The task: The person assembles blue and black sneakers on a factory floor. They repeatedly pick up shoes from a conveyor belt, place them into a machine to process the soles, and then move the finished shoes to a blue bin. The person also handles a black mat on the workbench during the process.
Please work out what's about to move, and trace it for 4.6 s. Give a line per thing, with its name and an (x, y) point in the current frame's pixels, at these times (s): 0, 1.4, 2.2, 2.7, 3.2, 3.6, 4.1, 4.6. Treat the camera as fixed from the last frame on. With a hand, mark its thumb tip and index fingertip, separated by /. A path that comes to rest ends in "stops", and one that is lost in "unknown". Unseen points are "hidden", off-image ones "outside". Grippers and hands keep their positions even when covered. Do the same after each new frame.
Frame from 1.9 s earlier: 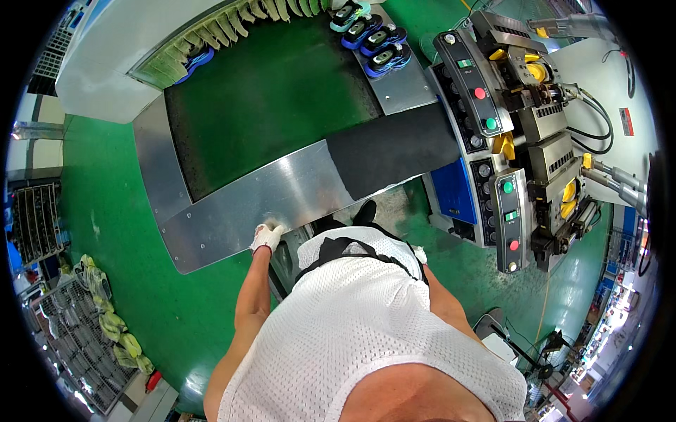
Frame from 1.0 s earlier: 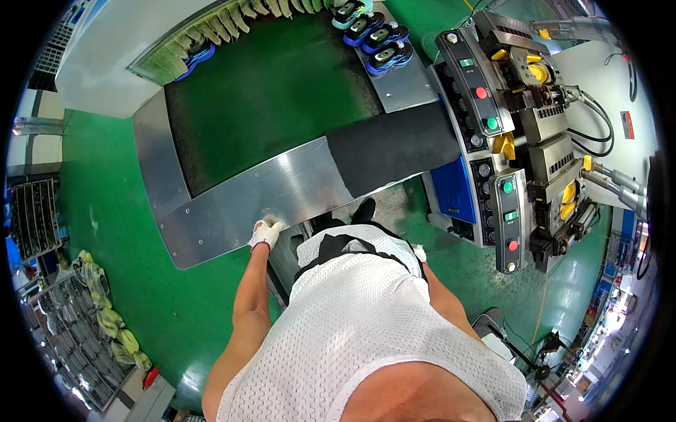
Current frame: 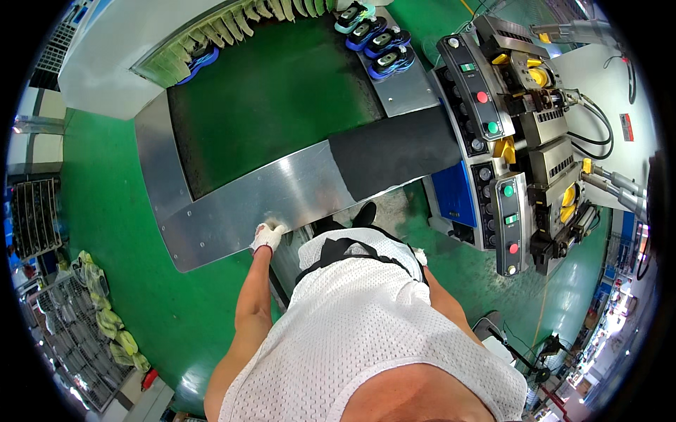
black mat: (395, 153) (395, 153) (395, 153) (395, 153) (389, 154) (385, 155) (381, 158) (294, 197)
left hand: (283, 229)/(273, 229) (282, 231)/(273, 232) (280, 231)/(272, 232) (300, 196)/(293, 197) (331, 164)/(314, 165) (333, 168)/(313, 166) (327, 161)/(318, 165) (233, 216)/(227, 220)
right hand: (403, 253)/(404, 248) (406, 248)/(408, 246) (401, 246)/(405, 244) (408, 178)/(418, 164) (413, 127)/(427, 115) (412, 129)/(425, 115) (415, 128)/(429, 114) (315, 172)/(321, 152)

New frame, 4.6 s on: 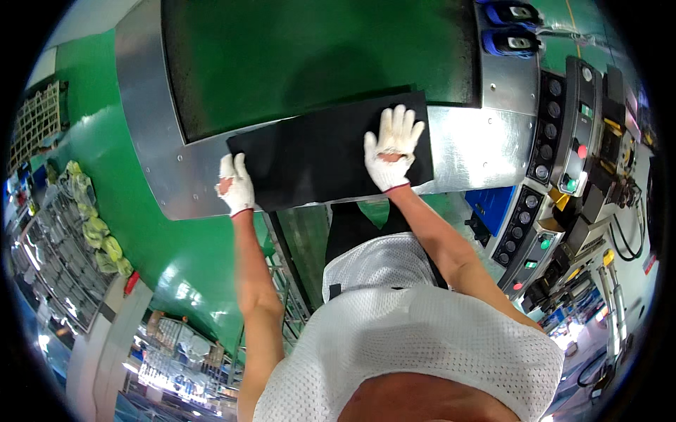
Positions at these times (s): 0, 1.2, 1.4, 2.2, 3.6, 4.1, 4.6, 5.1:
black mat: (331, 154) (210, 168) (204, 178) stops
left hand: (241, 156)/(232, 157) (174, 178)/(160, 173) (280, 177)/(268, 157) (509, 157)/(518, 142) (500, 145)/(507, 130) (331, 135)/(313, 114) (349, 180)/(343, 159) (475, 144)/(486, 128)
right hand: (370, 135)/(389, 113) (211, 193)/(208, 166) (304, 161)/(305, 133) (513, 151)/(528, 141) (499, 140)/(518, 134) (333, 134)/(335, 103) (361, 182)/(361, 165) (489, 138)/(502, 127)

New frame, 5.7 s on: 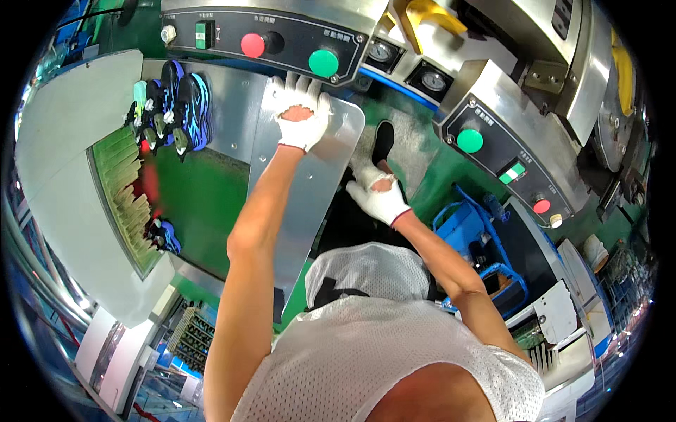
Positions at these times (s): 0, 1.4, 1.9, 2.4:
left hand: (326, 94)/(321, 82) (326, 103)/(330, 86) (323, 100)/(326, 85) (332, 103)/(335, 85)
right hand: (350, 188)/(359, 172) (270, 217)/(271, 209) (274, 245)/(271, 235) (265, 223)/(263, 214)

